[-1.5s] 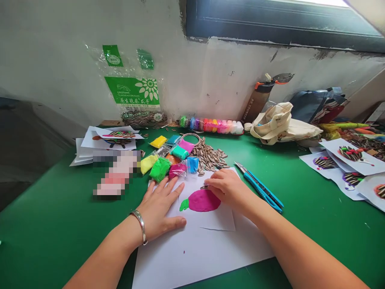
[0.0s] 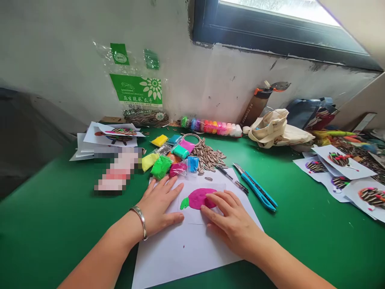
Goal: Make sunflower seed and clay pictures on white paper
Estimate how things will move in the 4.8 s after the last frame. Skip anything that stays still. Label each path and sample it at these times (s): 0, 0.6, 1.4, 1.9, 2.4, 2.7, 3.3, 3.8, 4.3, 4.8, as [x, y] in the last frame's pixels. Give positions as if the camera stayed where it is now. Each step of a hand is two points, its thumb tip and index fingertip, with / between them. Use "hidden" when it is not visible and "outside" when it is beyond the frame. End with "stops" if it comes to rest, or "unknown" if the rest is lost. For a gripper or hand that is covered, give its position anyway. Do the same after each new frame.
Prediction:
bag of black clay: [164, 149] [164, 149] [164, 149] [164, 149] [164, 149] [164, 149] [164, 149] [160, 150] [157, 143] [172, 205]
right hand: [213, 220]/[201, 210] [215, 218]/[207, 207] [221, 212]/[214, 203] [223, 210]/[215, 204] [225, 208]/[216, 204] [222, 207]/[214, 203] [168, 149]/[171, 155] [163, 150]/[166, 149] [164, 133]/[165, 140] [186, 188]/[185, 194]

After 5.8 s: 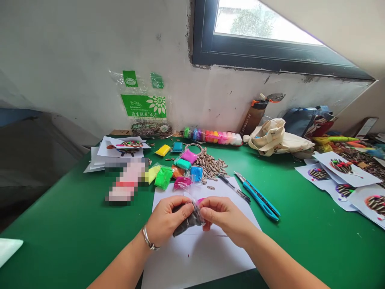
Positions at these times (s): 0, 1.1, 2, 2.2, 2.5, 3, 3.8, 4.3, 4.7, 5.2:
bag of black clay: [188, 220] [191, 213] [188, 218] [188, 216] [188, 216] [189, 220] [187, 222] stops
left hand: [196, 206]/[196, 210] [200, 196]/[200, 201] [198, 202]/[198, 206] [197, 199]/[195, 203] [195, 200]/[196, 203] [200, 206]/[199, 209] [199, 208]/[198, 211] [198, 207]/[199, 210] [199, 209]/[198, 209] [199, 211]/[197, 210]
right hand: [199, 211]/[199, 216] [203, 208]/[200, 205] [199, 215]/[197, 214] [199, 211]/[198, 210] [200, 210]/[197, 207] [200, 211]/[197, 212] [200, 210]/[196, 213] [199, 209]/[198, 213] [200, 213]/[196, 214] [200, 213]/[194, 216]

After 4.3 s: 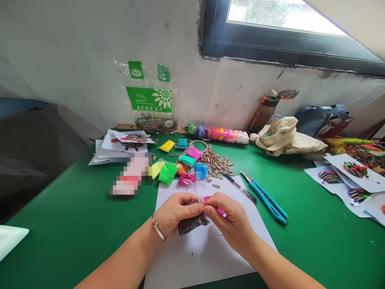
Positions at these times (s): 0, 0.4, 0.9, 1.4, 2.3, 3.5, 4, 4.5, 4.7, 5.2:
bag of black clay: [192, 220] [192, 220] [190, 219] [191, 219] [192, 214] [191, 219] [189, 210] [180, 202] stops
left hand: [205, 206]/[205, 208] [206, 207]/[204, 207] [206, 209]/[203, 208] [207, 210]/[203, 207] [205, 205]/[205, 202] [207, 210]/[203, 206] [202, 200]/[200, 194] [191, 187]/[190, 184] stops
right hand: [205, 207]/[204, 211] [206, 211]/[202, 212] [206, 212]/[200, 214] [207, 211]/[200, 212] [206, 201]/[206, 209] [205, 210]/[197, 210] [208, 198]/[210, 211] [210, 198]/[208, 201] [207, 201]/[205, 201] [206, 202]/[208, 211]

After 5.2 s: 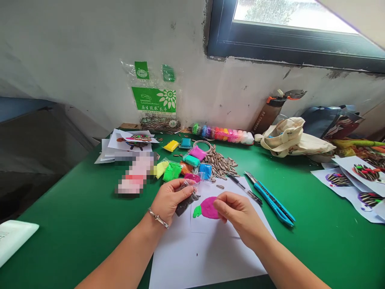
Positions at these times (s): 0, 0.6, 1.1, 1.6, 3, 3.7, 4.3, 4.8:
bag of black clay: [185, 201] [185, 201] [186, 200] [185, 200] [183, 201] [183, 201] [192, 208] [193, 202]
left hand: [197, 187]/[194, 184] [197, 186]/[194, 183] [197, 186]/[194, 183] [197, 186]/[194, 183] [197, 187]/[194, 184] [197, 186]/[194, 184] [204, 192]/[203, 191] [205, 195]/[204, 195]
right hand: [211, 202]/[213, 212] [207, 211]/[203, 211] [213, 207]/[206, 207] [207, 209]/[205, 213] [209, 216]/[197, 215] [210, 211]/[199, 210] [205, 206]/[203, 209] [206, 197]/[207, 202]

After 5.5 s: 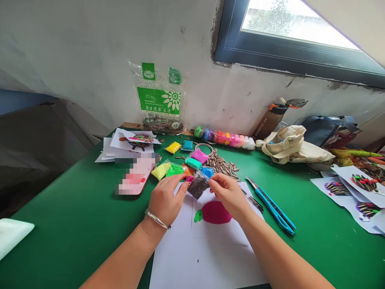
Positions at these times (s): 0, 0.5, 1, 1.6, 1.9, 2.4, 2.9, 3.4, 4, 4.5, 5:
bag of orange clay: [188, 170] [188, 170] [184, 169] [203, 190] [212, 202] [211, 207] [210, 208] [205, 206] [205, 209] [207, 208] [214, 203]
bag of pink clay: [200, 156] [200, 156] [205, 149] [209, 149] stops
bag of teal clay: [194, 163] [194, 163] [193, 151] [197, 153] stops
left hand: [188, 184]/[188, 176] [187, 190]/[188, 179] [187, 189]/[187, 180] [203, 196]/[201, 181] [211, 199]/[209, 197] [211, 200]/[205, 199] [210, 200]/[206, 199] [214, 209]/[208, 191] [209, 209]/[214, 200] [205, 208]/[210, 212] [213, 215]/[212, 185]
right hand: [210, 180]/[208, 185] [203, 168]/[201, 176] [187, 171]/[190, 171] [208, 194]/[207, 194] [227, 196]/[221, 198] [225, 198]/[225, 211] [219, 209]/[221, 215] [214, 213]/[218, 221] [212, 218]/[217, 228] [213, 212]/[217, 221] [221, 201]/[221, 207]

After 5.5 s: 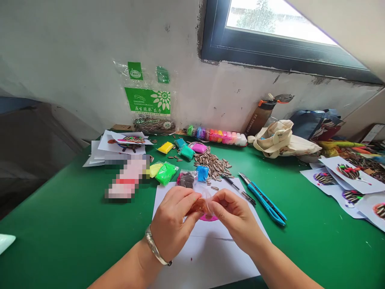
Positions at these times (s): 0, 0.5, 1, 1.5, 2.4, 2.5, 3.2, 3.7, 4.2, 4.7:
bag of orange clay: [199, 206] [200, 207] [200, 210] [200, 212] [199, 210] [200, 210] [203, 220] [197, 230] [194, 226] [193, 223]
left hand: [199, 207]/[206, 198] [199, 206]/[208, 204] [199, 208]/[205, 208] [197, 208]/[205, 208] [203, 211]/[205, 202] [202, 210]/[206, 201] [215, 223]/[211, 228] [212, 217]/[205, 230] [209, 211]/[206, 219] [208, 207]/[205, 218]
right hand: [211, 203]/[212, 210] [210, 208]/[210, 206] [205, 212]/[201, 209] [207, 219]/[203, 220] [211, 207]/[206, 205] [210, 208]/[204, 208] [213, 218]/[205, 218] [208, 219]/[201, 220] [208, 218]/[200, 211] [207, 217]/[203, 217]

